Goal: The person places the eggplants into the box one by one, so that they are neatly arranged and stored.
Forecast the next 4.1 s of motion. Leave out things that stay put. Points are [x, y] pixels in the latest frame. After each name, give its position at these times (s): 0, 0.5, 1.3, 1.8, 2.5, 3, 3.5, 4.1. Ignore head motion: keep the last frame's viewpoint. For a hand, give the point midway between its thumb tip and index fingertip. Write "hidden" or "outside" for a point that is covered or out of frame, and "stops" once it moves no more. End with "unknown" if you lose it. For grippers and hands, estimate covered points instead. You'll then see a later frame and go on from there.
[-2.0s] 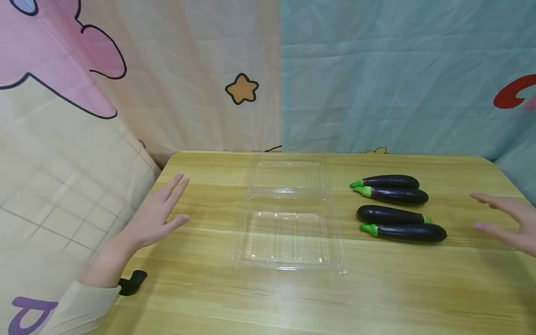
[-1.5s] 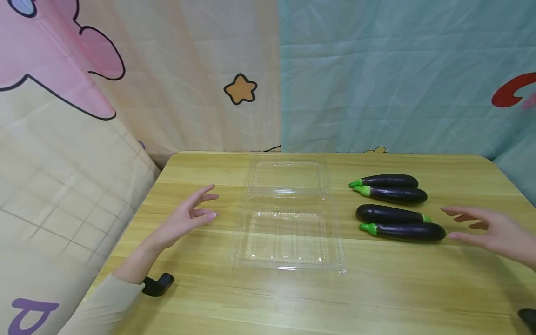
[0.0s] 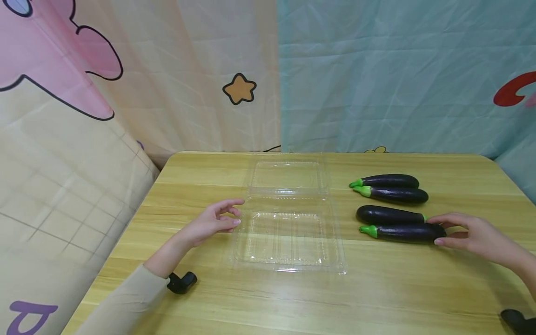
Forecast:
dark purple eggplant with green stem: [405, 233] [404, 233] [401, 220] [393, 213] [366, 206] [339, 202] [315, 201] [296, 204]
right hand: [433, 233] [433, 232] [431, 220] [424, 212] [395, 205] [365, 200] [341, 199] [318, 202]

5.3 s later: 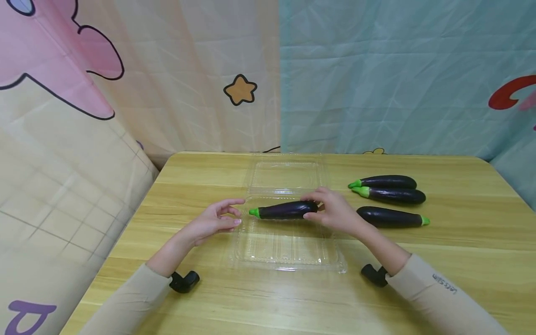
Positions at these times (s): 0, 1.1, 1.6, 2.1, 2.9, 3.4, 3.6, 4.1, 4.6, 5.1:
dark purple eggplant with green stem: [390, 218] [390, 218] [390, 218] [390, 218] [390, 218] [390, 218] [401, 214] [388, 213] [399, 216] [395, 217]
right hand: [301, 210] [301, 218] [306, 207] [345, 199] [412, 211] [410, 215] [411, 216] [409, 220] stops

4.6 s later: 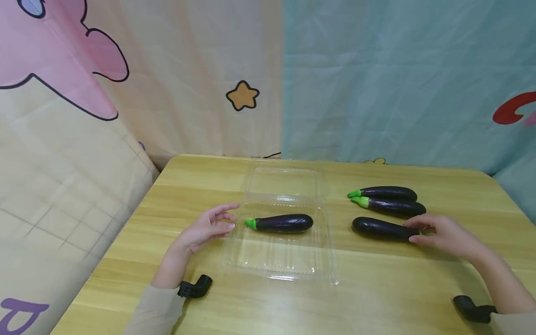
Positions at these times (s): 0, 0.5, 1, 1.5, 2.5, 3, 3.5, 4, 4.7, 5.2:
dark purple eggplant with green stem: [387, 229] [384, 229] [373, 217] [326, 218] [275, 234] [275, 239] stops
right hand: [407, 234] [404, 233] [392, 223] [344, 221] [290, 234] [287, 239] [287, 239] [287, 242] [299, 229] [382, 195]

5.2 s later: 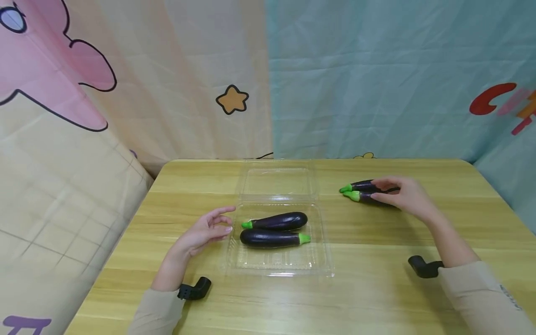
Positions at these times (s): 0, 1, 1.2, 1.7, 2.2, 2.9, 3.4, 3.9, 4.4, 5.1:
dark purple eggplant with light green stem: [374, 198] [374, 198] [378, 200] [378, 201] [376, 204] [372, 205] [365, 208] [355, 212] [343, 216] [324, 223]
right hand: [371, 189] [402, 193] [401, 194] [401, 198] [399, 201] [396, 203] [390, 204] [382, 208] [369, 211] [349, 218]

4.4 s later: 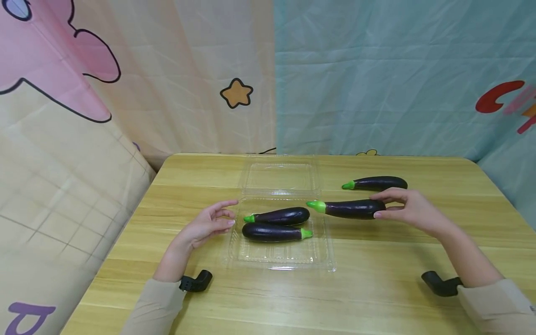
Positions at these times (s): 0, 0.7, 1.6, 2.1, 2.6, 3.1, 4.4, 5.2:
dark purple eggplant with light green stem: [348, 209] [328, 217] [297, 227] [286, 236] [281, 245] stops
right hand: [372, 207] [352, 214] [320, 223] [305, 232] [296, 242] [296, 245] [321, 205] [390, 180]

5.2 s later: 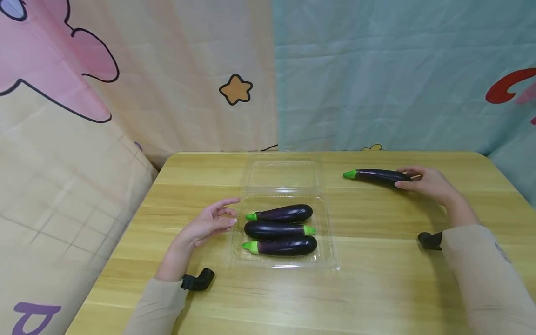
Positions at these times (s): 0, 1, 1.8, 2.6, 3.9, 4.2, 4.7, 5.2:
dark purple eggplant with green stem: [379, 177] [302, 185] [287, 197] [281, 209] [276, 216] stops
right hand: [396, 176] [321, 184] [307, 196] [298, 208] [293, 217] stops

